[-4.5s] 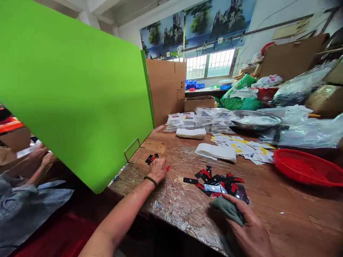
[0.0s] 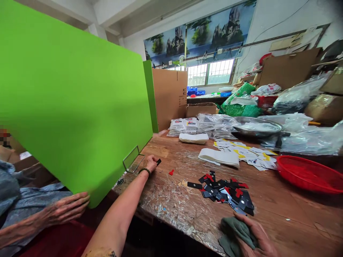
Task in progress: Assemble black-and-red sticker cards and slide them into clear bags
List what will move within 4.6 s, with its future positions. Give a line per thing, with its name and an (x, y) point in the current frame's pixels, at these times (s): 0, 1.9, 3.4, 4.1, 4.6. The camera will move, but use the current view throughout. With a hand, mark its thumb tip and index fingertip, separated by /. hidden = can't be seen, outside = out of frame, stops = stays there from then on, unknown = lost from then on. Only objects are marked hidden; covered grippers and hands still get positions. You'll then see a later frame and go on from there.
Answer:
gray-green cloth: (235, 234) (230, 229) (234, 226) (307, 218) (301, 227)
small bunch of black stickers: (158, 162) (166, 170) (178, 171) (211, 178) hidden
pile of black-and-red stickers: (225, 191) (225, 191) (225, 191) (231, 188) (219, 183)
left hand: (159, 157)/(157, 159) (164, 172)/(169, 172) (176, 179)/(177, 177) (210, 183)/(215, 180) (214, 198)/(208, 176)
right hand: (237, 229)/(236, 217) (222, 221)/(227, 212) (227, 217)/(232, 204) (296, 215)/(296, 200) (227, 191)/(231, 176)

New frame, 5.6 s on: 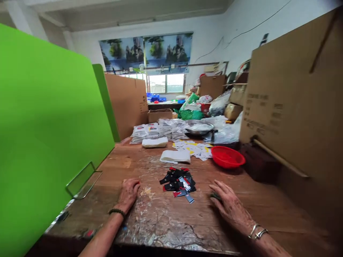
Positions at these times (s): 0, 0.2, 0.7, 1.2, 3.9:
gray-green cloth: (215, 196) (219, 196) (222, 201) (227, 207) hidden
left hand: (139, 183)/(142, 184) (138, 181)/(142, 181) (139, 181)/(142, 181) (141, 187)/(143, 187) (152, 194)/(153, 196)
right hand: (214, 196)/(209, 188) (220, 202)/(214, 192) (197, 177)/(192, 175) (172, 199)/(168, 197) (186, 148)/(189, 149)

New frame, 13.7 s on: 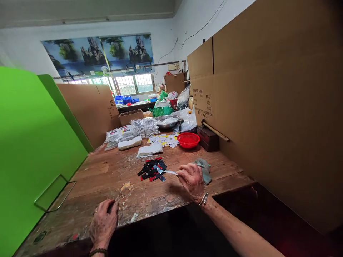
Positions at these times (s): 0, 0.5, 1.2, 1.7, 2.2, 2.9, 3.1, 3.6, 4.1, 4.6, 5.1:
gray-green cloth: (204, 170) (204, 170) (204, 170) (204, 170) (204, 170) (194, 165) (198, 168) (220, 168) stops
white printed instruction card: (170, 172) (169, 179) (168, 175) (168, 176) (162, 187) (162, 187) (164, 189) (163, 190) (174, 174) (188, 161) (188, 162)
left hand: (116, 201)/(115, 201) (117, 201)/(115, 201) (118, 200)/(115, 200) (118, 201)/(115, 199) (156, 190)/(159, 184) (157, 191)/(159, 189) (158, 193)/(161, 191) (159, 194)/(162, 192) (160, 186)/(160, 181) (166, 179)/(164, 167) (161, 176)/(160, 165)
right hand: (177, 173)/(177, 174) (176, 180)/(175, 181) (176, 175)/(173, 176) (175, 177)/(173, 179) (168, 185)/(166, 187) (188, 171)/(185, 168) (198, 168)/(196, 166) (172, 192)/(165, 189) (178, 172)/(179, 176) (195, 165)/(189, 164) (160, 166)/(158, 159)

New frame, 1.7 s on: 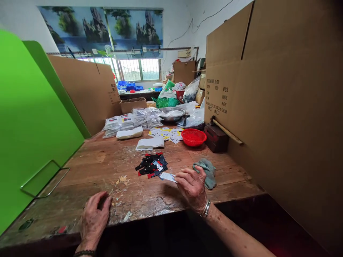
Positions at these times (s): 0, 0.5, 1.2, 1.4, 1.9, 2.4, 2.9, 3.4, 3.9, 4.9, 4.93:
gray-green cloth: (208, 172) (208, 172) (197, 165) (199, 167) (223, 170) stops
white printed instruction card: (168, 177) (161, 190) (161, 188) (162, 190) (161, 191) (174, 173) (190, 159) stops
left hand: (110, 196)/(108, 194) (154, 193)/(158, 186) (154, 191)/(157, 189) (155, 193)/(159, 192) (157, 196)/(160, 195) (158, 185)/(159, 180) (164, 177)/(164, 164) (159, 172)/(159, 160) (158, 171)/(158, 160) (147, 163)/(148, 156) (147, 163)/(148, 156)
right hand: (177, 179)/(174, 181) (169, 189)/(166, 192) (191, 172)/(188, 169) (201, 169)/(198, 166) (171, 195)/(163, 191) (180, 172)/(180, 176) (198, 165)/(190, 163) (159, 161)/(157, 154) (163, 154)/(161, 154) (159, 137)/(164, 135) (160, 137)/(163, 136)

